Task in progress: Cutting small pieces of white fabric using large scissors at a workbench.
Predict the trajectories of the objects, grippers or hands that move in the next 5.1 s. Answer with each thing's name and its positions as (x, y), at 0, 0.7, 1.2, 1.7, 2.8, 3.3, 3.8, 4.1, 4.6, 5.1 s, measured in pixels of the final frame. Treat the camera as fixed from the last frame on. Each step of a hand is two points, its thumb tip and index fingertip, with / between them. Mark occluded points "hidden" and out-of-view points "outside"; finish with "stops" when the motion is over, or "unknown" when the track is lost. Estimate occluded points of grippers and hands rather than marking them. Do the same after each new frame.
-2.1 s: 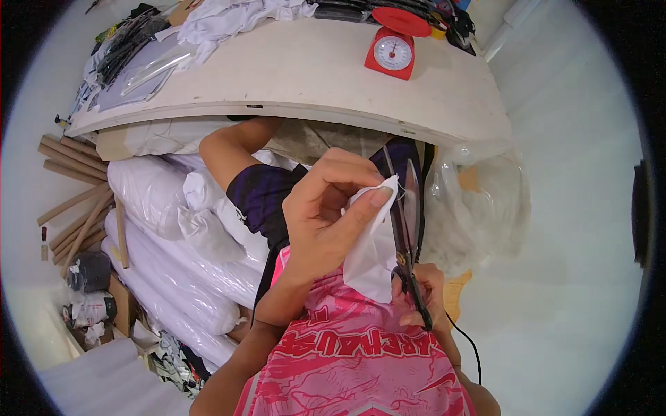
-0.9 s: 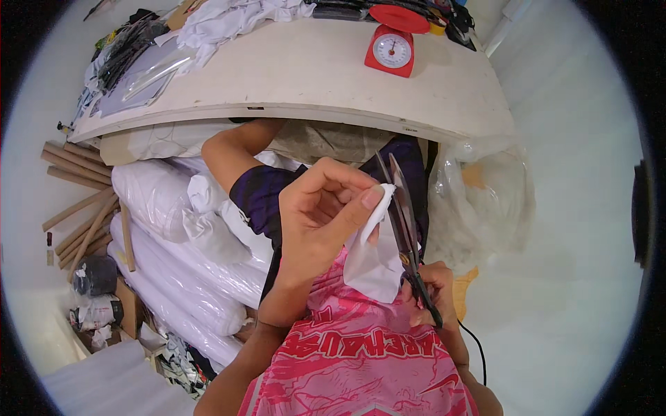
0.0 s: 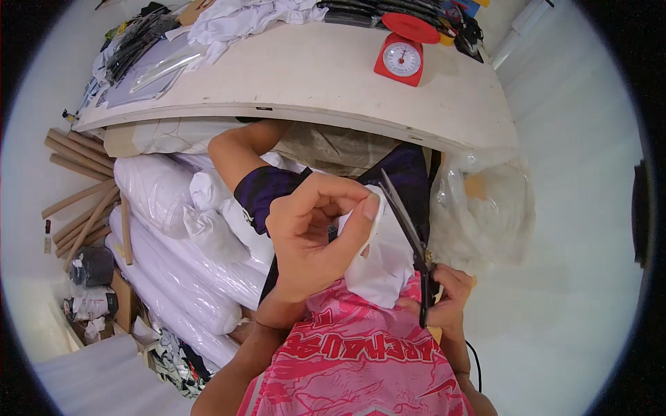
large black-handled scissors: (421, 256) (437, 257) stops
left hand: (371, 205)/(367, 197) (374, 213)/(367, 196) (369, 211)/(363, 197) (366, 206)/(363, 188) (368, 207)/(367, 192) (365, 202)/(365, 185) (357, 199)/(354, 185) (360, 200)/(358, 185) (362, 202)/(360, 187) (361, 202)/(362, 190)
right hand: (395, 304)/(425, 291) (419, 281)/(449, 287) (421, 282)/(449, 286) (420, 281)/(449, 286) (423, 279)/(451, 285) (424, 276)/(450, 282) (420, 282)/(452, 284) (418, 283)/(449, 282) (425, 277)/(450, 283) (429, 274)/(452, 282)

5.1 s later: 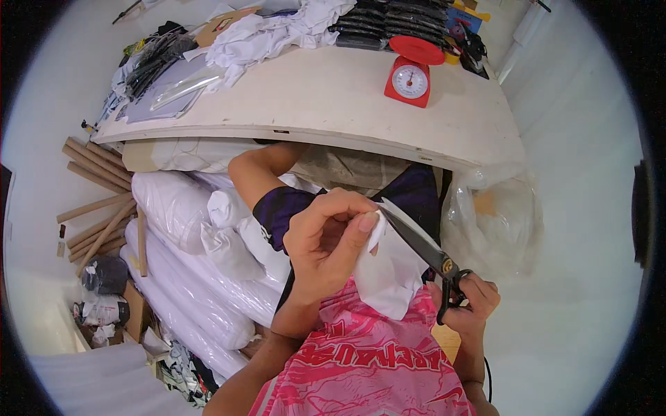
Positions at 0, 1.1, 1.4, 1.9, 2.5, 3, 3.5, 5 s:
large black-handled scissors: (444, 265) (444, 268) (447, 265) (454, 259) (445, 266) (445, 267) (456, 263) (468, 266)
white fabric piece: (390, 270) (387, 273) (388, 271) (388, 268) (387, 272) (387, 273) (388, 269) (377, 264)
left hand: (369, 217)/(369, 206) (368, 218)/(369, 206) (369, 217)/(369, 206) (369, 217)/(369, 206) (372, 223)/(370, 207) (376, 227)/(371, 213) (374, 220)/(373, 206) (363, 230)/(361, 217)

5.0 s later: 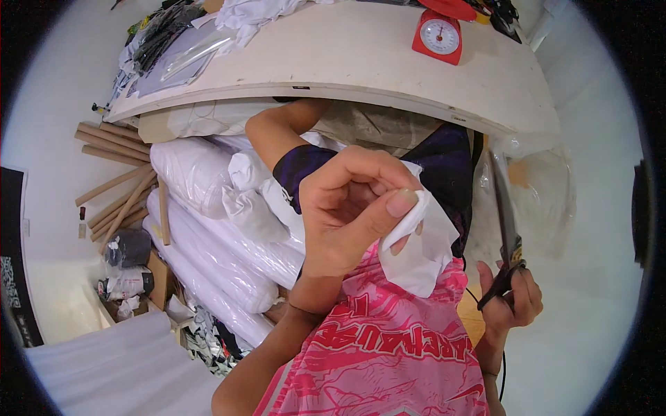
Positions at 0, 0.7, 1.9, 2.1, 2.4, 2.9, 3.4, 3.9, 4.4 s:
large black-handled scissors: (511, 246) (500, 170) (489, 90) stops
white fabric piece: (419, 244) (433, 234) (441, 237) (436, 237) (432, 233) (445, 220) (414, 111) (488, 200) (533, 166)
left hand: (403, 199)/(400, 182) (398, 136)/(397, 133) (415, 171)/(384, 176) (419, 179)/(393, 183) (416, 175)/(389, 180) (438, 121)/(417, 127) outside/(142, 20) (463, 147)/(464, 110) (490, 192)/(482, 180)
right hand: (479, 269)/(516, 267) (496, 201)/(508, 205) (444, 178)/(441, 153) (456, 159)/(453, 149) (479, 159)/(481, 139) (423, 196)/(429, 175) (523, 183)/(530, 177) (527, 180)/(535, 163) (603, 114)/(593, 100)

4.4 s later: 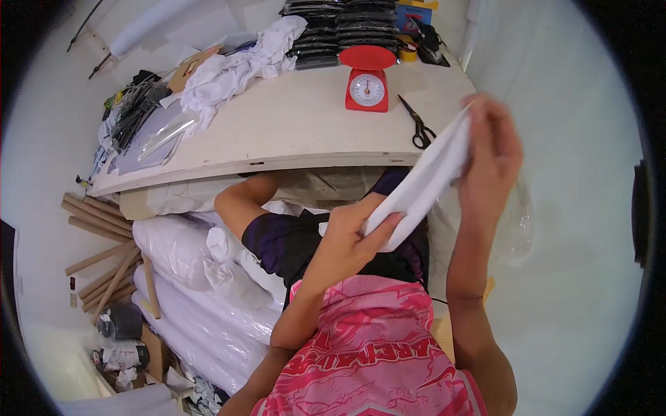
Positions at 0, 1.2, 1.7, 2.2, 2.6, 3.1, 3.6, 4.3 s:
white fabric piece: (421, 187) (358, 251) (401, 222) (382, 213) (317, 259) (350, 276) (374, 257) (367, 263)
left hand: (396, 220)/(389, 213) (349, 219)/(346, 210) (371, 244)/(371, 235) (288, 189)/(291, 176) (254, 183)/(265, 183) (330, 214)/(328, 210) (345, 214)/(343, 207) (341, 219)/(339, 222)
right hand: (478, 109)/(467, 103) (368, 230)/(366, 204) (478, 116)/(484, 104) (561, 169)/(561, 161) (423, 269)/(413, 248) (340, 224)/(341, 199) (369, 209)/(367, 193) (363, 229)/(367, 216)

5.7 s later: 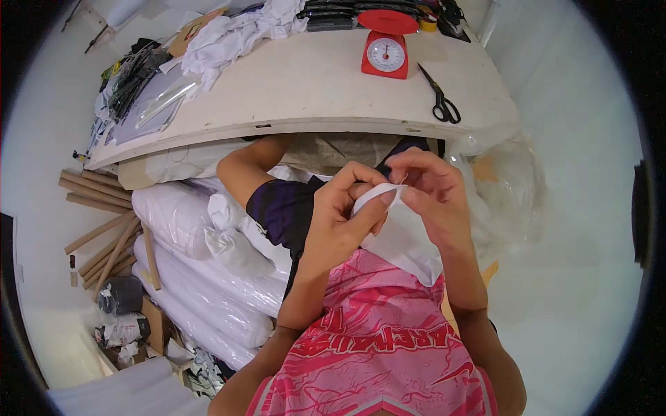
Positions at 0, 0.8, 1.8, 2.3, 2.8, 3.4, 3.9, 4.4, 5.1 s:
large black-handled scissors: (439, 97) (439, 97) (436, 95) (424, 121) (404, 227) (390, 245) (390, 254) (387, 257) (379, 257)
left hand: (386, 194)/(381, 190) (374, 193)/(376, 177) (352, 194)/(357, 185) (347, 209)/(349, 193) (363, 186)/(361, 180) (351, 167)/(346, 170) (358, 181)/(341, 176) (355, 185)/(335, 183) (305, 169)/(316, 168)
right hand: (401, 192)/(398, 176) (406, 167)/(406, 163) (441, 110)/(449, 107) (433, 118)/(430, 124) (395, 272)/(405, 268) (414, 314)/(390, 283) (416, 318)/(396, 293) (395, 320)/(401, 297) (392, 327)/(397, 300)

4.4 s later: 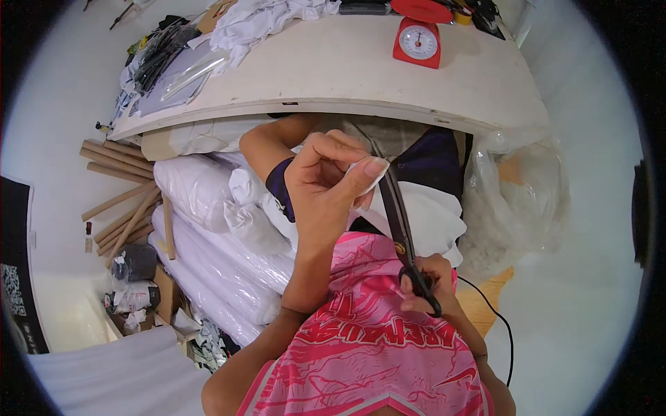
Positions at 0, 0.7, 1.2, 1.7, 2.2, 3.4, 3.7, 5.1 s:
large black-handled scissors: (403, 245) (393, 243) (395, 245) (396, 247) (386, 252) (382, 246) (381, 246) (476, 105)
white fabric piece: (425, 218) (417, 216) (418, 215) (420, 216) (412, 218) (409, 211) (404, 210) (414, 208)
left hand: (375, 164)/(354, 160) (325, 142)/(336, 142) (352, 157)/(335, 156) (333, 153)/(336, 159) (334, 157)/(318, 164) (313, 147)/(307, 161) (333, 152)/(314, 157) (350, 147)/(336, 150)
right hand: (402, 312)/(412, 289) (397, 318)/(407, 291) (388, 313)/(412, 292) (391, 313)/(407, 291) (390, 325)/(402, 299) (390, 322)/(401, 301) (386, 316)/(401, 301) (472, 123)/(483, 133)

